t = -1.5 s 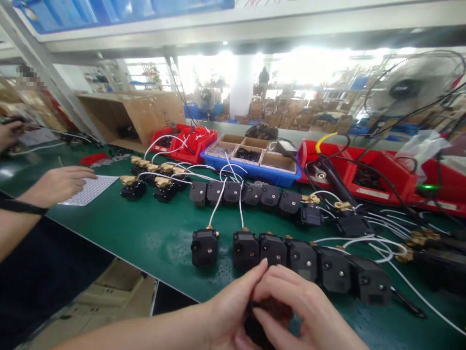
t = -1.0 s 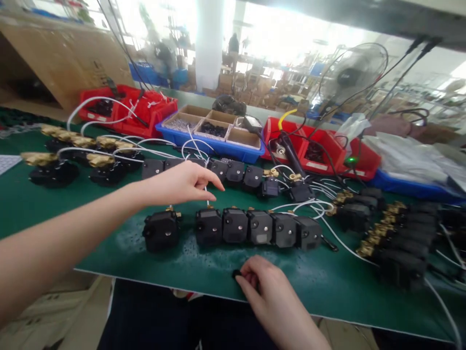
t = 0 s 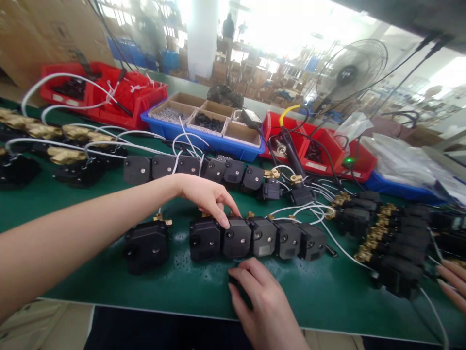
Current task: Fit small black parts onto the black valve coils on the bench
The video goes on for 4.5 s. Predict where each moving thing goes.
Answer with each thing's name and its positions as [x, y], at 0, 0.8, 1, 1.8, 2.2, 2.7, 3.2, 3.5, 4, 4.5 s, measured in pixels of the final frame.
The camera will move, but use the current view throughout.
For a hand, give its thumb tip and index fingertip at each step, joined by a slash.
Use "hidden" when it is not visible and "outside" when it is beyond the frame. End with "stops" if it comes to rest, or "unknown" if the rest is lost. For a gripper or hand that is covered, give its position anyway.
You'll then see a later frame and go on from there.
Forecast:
small black ring nut: [232, 280] [226, 236] stops
small black ring nut: hidden hidden hidden hidden hidden hidden hidden [300, 284] [278, 282] [265, 275]
left hand: [231, 230]/[241, 223] [233, 232]/[241, 223] [231, 232]/[240, 223] [229, 233]/[239, 222] [228, 235]/[239, 222] [291, 193]/[256, 224] [304, 247]/[273, 285] [321, 252]/[270, 279] [264, 223]/[258, 212] [263, 231]/[260, 220]
right hand: [240, 280]/[230, 279] [229, 239]/[228, 244] [230, 239]/[227, 245] [226, 236]/[230, 252] [230, 241]/[224, 238] [270, 258]/[268, 237] [263, 296]/[260, 312] [299, 286]/[291, 284] [281, 283]/[268, 277] [268, 280]/[254, 274]

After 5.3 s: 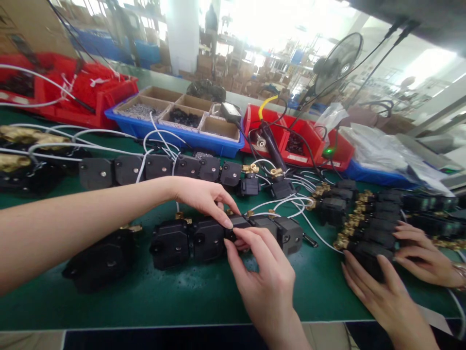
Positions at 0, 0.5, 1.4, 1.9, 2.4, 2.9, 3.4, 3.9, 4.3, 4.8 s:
small black ring nut: hidden hidden hidden [327, 265] [290, 273] [271, 235] stops
left hand: [233, 231]/[239, 219] [233, 231]/[238, 220] [311, 193]/[272, 242] [307, 229]/[270, 239] [258, 222]/[267, 215] [262, 235]/[268, 219] [260, 235]/[267, 219] [264, 237]/[267, 220] [261, 236]/[268, 221] [261, 233]/[268, 222]
right hand: [238, 245]/[228, 231] [233, 239]/[231, 246] [266, 247]/[264, 228] [312, 265]/[311, 267] [289, 277]/[280, 270] [270, 239]/[267, 232] [266, 238]/[266, 243] [264, 238]/[265, 248] [269, 239]/[265, 245] [263, 236]/[266, 247]

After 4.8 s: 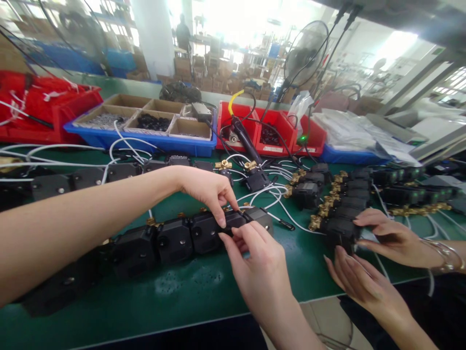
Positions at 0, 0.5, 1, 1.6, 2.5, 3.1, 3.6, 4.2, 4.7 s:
small black ring nut: [227, 231] [225, 231] [226, 233] [227, 230] [239, 234] hidden hidden hidden hidden
small black ring nut: hidden hidden hidden hidden hidden [289, 255] [274, 231] [269, 226] [270, 224]
left hand: [225, 229]/[238, 216] [227, 227]/[237, 216] [228, 230]/[234, 219] [228, 230]/[234, 217] [273, 254]/[272, 286] [258, 221]/[256, 201] [250, 224]/[269, 208] [255, 227]/[269, 214] [257, 226]/[270, 217]
right hand: [226, 231]/[230, 241] [229, 233]/[227, 239] [225, 234]/[228, 240] [221, 227]/[230, 243] [265, 315]/[249, 331] [292, 260]/[291, 242] [278, 239]/[274, 230] [269, 233]/[269, 225] [269, 230]/[269, 229]

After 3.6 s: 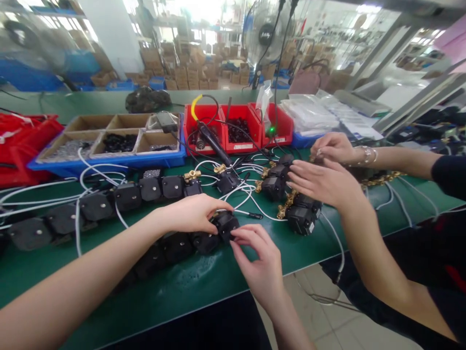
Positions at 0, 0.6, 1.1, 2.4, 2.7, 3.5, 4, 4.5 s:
small black ring nut: [231, 236] [227, 232] [227, 231] [227, 230] [227, 231] [246, 242] [256, 248] [255, 246]
left hand: [214, 232]/[233, 213] [219, 233]/[233, 218] [221, 232]/[233, 221] [223, 232]/[227, 225] [224, 233]/[226, 225] [222, 231]/[219, 226] [225, 237]/[222, 225] [225, 237]/[226, 224]
right hand: [236, 241]/[231, 235] [229, 238]/[227, 232] [227, 235]/[227, 235] [223, 230]/[227, 242] [223, 231]/[227, 244] [220, 227]/[230, 240] [249, 247]/[255, 248] [254, 246]/[252, 248]

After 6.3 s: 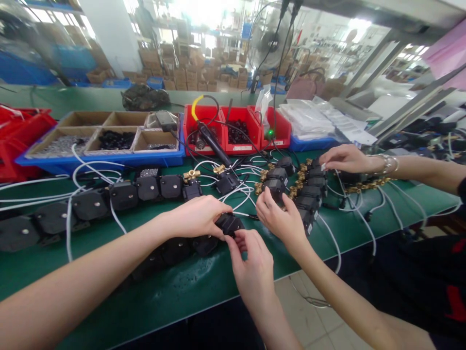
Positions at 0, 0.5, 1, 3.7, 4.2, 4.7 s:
black valve coil: [230, 226] [230, 226] [230, 225] hidden hidden [230, 238]
handful of small screws: hidden hidden hidden [149, 180] [100, 246] outside
left hand: [228, 239]/[231, 220] [226, 238]/[230, 222] [226, 236]/[228, 225] [157, 180]/[156, 177] [116, 238]/[125, 235] outside
right hand: [262, 204]/[244, 205] [287, 193]/[252, 190] [264, 189]/[253, 193] unknown

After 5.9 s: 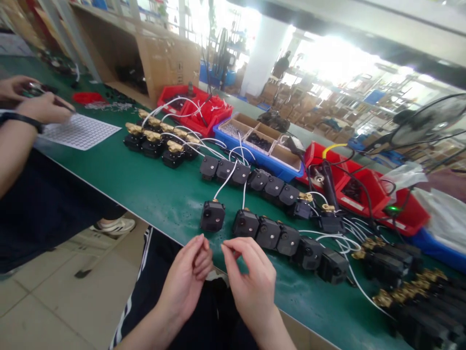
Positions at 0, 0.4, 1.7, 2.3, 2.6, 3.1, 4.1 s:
handful of small screws: [202, 262] hidden [173, 242] [215, 266] [223, 263] [224, 259] [224, 251]
small metal screw: [222, 244] [203, 217] hidden hidden hidden hidden hidden
small metal screw: hidden hidden hidden hidden hidden [254, 230] [242, 221]
right hand: [227, 246]/[223, 250] [208, 220]/[202, 220] [222, 234]/[216, 233] [224, 274]/[215, 276] [235, 276]/[223, 271] [260, 233]/[255, 235] [246, 221]/[246, 226]

